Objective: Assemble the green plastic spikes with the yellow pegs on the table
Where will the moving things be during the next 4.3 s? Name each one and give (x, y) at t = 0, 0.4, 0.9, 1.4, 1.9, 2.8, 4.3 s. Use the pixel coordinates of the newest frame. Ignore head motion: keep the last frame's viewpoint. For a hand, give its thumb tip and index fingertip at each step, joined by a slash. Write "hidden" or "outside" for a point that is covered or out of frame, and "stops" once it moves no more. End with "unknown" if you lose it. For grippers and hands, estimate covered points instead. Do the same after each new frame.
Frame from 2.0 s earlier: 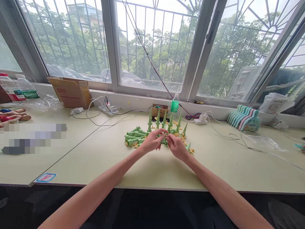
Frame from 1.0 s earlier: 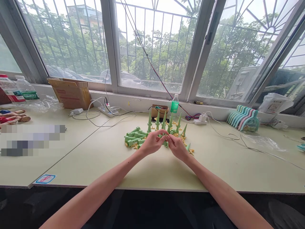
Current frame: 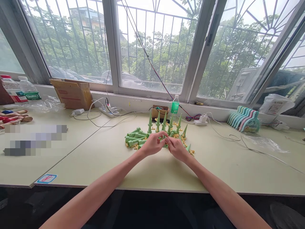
left hand: (166, 140)/(168, 139) (166, 141)/(168, 139) (165, 143)/(168, 140) (165, 143)/(168, 141) (165, 143)/(168, 141) (165, 146)/(168, 145) (164, 147)/(169, 141)

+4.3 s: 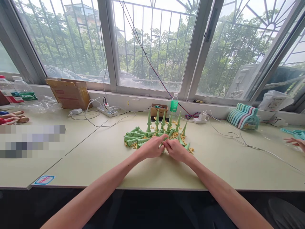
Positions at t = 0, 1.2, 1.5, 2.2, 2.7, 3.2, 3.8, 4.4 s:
green plastic spike: (163, 143) (162, 144) (162, 144) (162, 136) (162, 136) (162, 136) (162, 135) (158, 133)
left hand: (163, 146)/(169, 139) (163, 146)/(169, 141) (163, 145)/(169, 141) (162, 138)/(166, 133) (163, 139)/(166, 134) (165, 138)/(167, 134) (165, 137)/(167, 132) (163, 133)/(163, 132)
right hand: (165, 143)/(168, 150) (165, 143)/(168, 151) (165, 143)/(168, 150) (165, 139)/(165, 143) (166, 137)/(168, 143) (167, 136)/(169, 143) (167, 135)/(170, 142) (164, 138)/(164, 138)

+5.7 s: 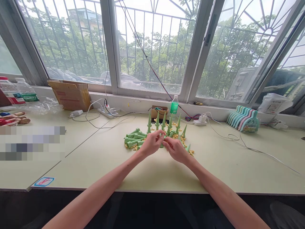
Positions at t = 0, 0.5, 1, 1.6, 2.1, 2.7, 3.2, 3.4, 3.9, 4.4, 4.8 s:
green plastic spike: (161, 137) (161, 141) (161, 144) (162, 146) (161, 147) (162, 148) (162, 148) (162, 149) stops
left hand: (164, 136)/(166, 137) (164, 137)/(166, 139) (164, 139)/(165, 144) (163, 140)/(165, 145) (163, 142)/(163, 148) (163, 143)/(163, 149) (163, 145)/(162, 149) (163, 146)/(162, 149) (160, 149)/(161, 151) stops
right hand: (164, 142)/(165, 147) (164, 144)/(167, 149) (164, 147)/(167, 152) (164, 148)/(167, 153) (164, 149)/(167, 154) (164, 149)/(167, 154) (164, 150)/(166, 154) (164, 149)/(167, 154) (164, 152)/(170, 155) stops

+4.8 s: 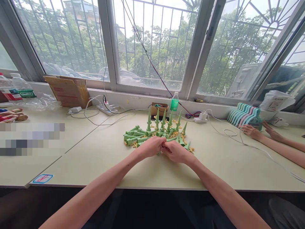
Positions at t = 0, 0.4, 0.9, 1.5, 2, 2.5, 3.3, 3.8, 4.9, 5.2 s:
left hand: (158, 146)/(160, 148) (158, 146)/(161, 148) (158, 146)/(160, 148) (157, 146)/(160, 148) (157, 146)/(160, 149) (157, 146)/(160, 148) (157, 147)/(159, 149) (158, 145)/(161, 148) (160, 138)/(162, 141) (160, 138)/(162, 141)
right hand: (163, 149)/(169, 152) (163, 149)/(168, 153) (162, 149)/(165, 153) (162, 149)/(165, 153) (162, 149)/(165, 153) (162, 149)/(164, 153) (162, 149)/(165, 154) (162, 148)/(163, 153) (160, 146)/(161, 150) (160, 144)/(162, 150)

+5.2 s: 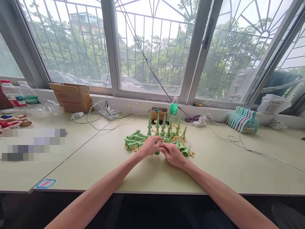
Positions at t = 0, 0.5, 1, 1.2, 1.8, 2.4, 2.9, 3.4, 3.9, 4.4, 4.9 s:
green plastic spike: (158, 151) (164, 147) (159, 141) (163, 138) (161, 137) (159, 134) stops
left hand: (161, 142)/(162, 145) (164, 138)/(166, 140) (161, 132)/(160, 133) (165, 136)/(162, 139) (164, 139)/(163, 139) (161, 132)/(160, 133) (161, 133)/(160, 134) (161, 134)/(161, 134) (162, 135)/(161, 134) (160, 131)/(159, 133) (159, 130)/(159, 133)
right hand: (160, 148)/(163, 154) (166, 142)/(167, 152) (162, 134)/(162, 143) (166, 133)/(166, 142) (165, 132)/(168, 142) (161, 133)/(163, 137) (161, 135)/(166, 140) (162, 135)/(166, 141) (162, 134)/(166, 141) (160, 135)/(164, 140) (159, 137)/(165, 140)

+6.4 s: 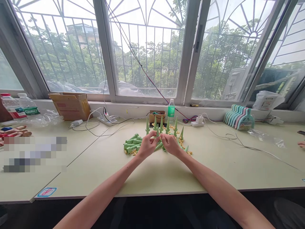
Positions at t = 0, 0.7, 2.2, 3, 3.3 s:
left hand: (160, 137)/(161, 135) (156, 131)/(157, 135) (162, 140)/(159, 136) (153, 130)/(157, 134) (158, 132)/(158, 141)

